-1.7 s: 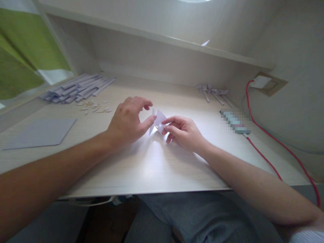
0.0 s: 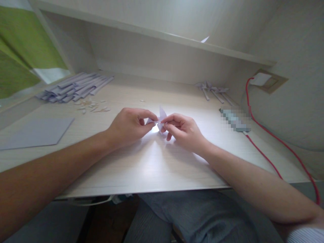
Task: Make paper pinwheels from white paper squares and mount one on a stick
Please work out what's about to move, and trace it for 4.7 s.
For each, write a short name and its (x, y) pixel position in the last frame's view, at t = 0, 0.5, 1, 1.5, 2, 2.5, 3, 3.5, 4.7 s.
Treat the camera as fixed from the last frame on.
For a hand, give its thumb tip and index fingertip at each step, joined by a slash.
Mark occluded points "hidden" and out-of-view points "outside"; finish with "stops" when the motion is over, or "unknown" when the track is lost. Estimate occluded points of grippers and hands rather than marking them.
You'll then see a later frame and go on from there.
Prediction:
left hand: (153, 123)/(158, 122) (154, 122)/(158, 122) (155, 123)/(159, 123) (154, 124)/(159, 123) (153, 125)/(157, 124) (152, 125)/(156, 123) (153, 125)/(157, 123) (154, 124)/(158, 123) (150, 115)/(151, 108)

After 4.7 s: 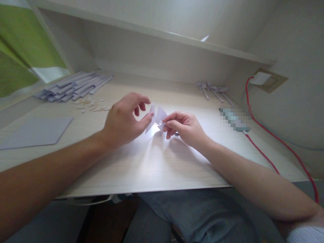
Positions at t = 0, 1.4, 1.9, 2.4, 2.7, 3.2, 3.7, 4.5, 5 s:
left hand: (150, 114)/(150, 107) (153, 118)/(158, 120) (152, 120)/(158, 119) (153, 116)/(153, 111) (149, 112)/(150, 103) (151, 116)/(155, 117) (152, 117)/(156, 116) (157, 115)/(155, 115) (154, 112)/(150, 110)

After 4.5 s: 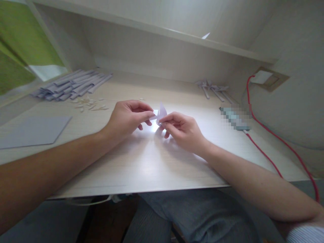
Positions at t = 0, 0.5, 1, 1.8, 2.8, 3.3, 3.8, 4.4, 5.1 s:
left hand: (156, 114)/(154, 114) (154, 111)/(150, 109) (151, 114)/(152, 113) (156, 117)/(156, 115) (155, 118)/(154, 116) (155, 118)/(153, 113) (157, 120)/(156, 115) (158, 121)/(158, 116) (158, 121)/(159, 117)

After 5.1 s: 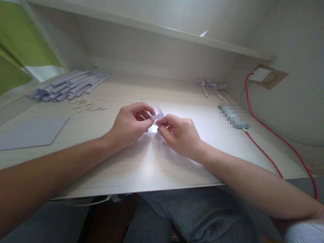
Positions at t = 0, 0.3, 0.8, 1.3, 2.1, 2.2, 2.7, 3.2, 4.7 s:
left hand: (156, 121)/(157, 117) (154, 121)/(157, 116) (151, 120)/(155, 113) (149, 121)/(155, 115) (149, 121)/(156, 117) (149, 121)/(157, 117) (149, 122)/(157, 120) (149, 122)/(156, 120) (152, 125)/(160, 122)
right hand: (161, 126)/(156, 125) (161, 125)/(156, 123) (161, 121)/(158, 120) (161, 122)/(157, 120) (162, 121)/(159, 120) (162, 121)/(159, 120) (161, 121)/(160, 121) (162, 122)/(161, 121) (162, 120)/(159, 118)

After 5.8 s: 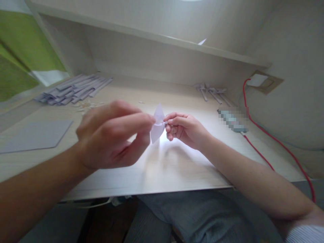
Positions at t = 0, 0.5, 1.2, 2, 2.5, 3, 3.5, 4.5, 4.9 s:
white paper pinwheel: (158, 124) (156, 129) (163, 134) (165, 135) (160, 136) stops
left hand: (146, 126)/(156, 121) (146, 132)/(152, 126) (156, 146)/(162, 133) (163, 145)/(166, 139) (163, 140)/(160, 137) (163, 141)/(156, 139) (159, 139)/(155, 138) (160, 140)/(156, 140) (161, 140)/(157, 141)
right hand: (169, 124)/(166, 121) (177, 130)/(171, 128) (178, 138)/(172, 137) (174, 143)/(170, 139) (170, 143)/(167, 141) (169, 145)/(167, 143) (166, 145)/(167, 142) (168, 142)/(164, 143) (168, 143)/(165, 144)

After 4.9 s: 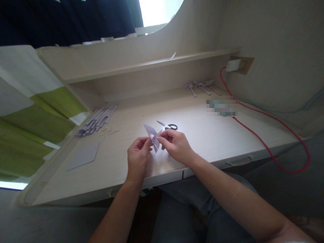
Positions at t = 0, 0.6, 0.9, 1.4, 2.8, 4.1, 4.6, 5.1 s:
left hand: (153, 138)/(152, 140) (154, 138)/(154, 140) (155, 138)/(155, 139) (154, 138)/(155, 138) (154, 139)/(155, 139) (157, 142)/(160, 142) stops
right hand: (157, 138)/(157, 140) (159, 137)/(158, 142) (158, 136)/(158, 143) (158, 137)/(158, 142) (158, 135)/(163, 144) stops

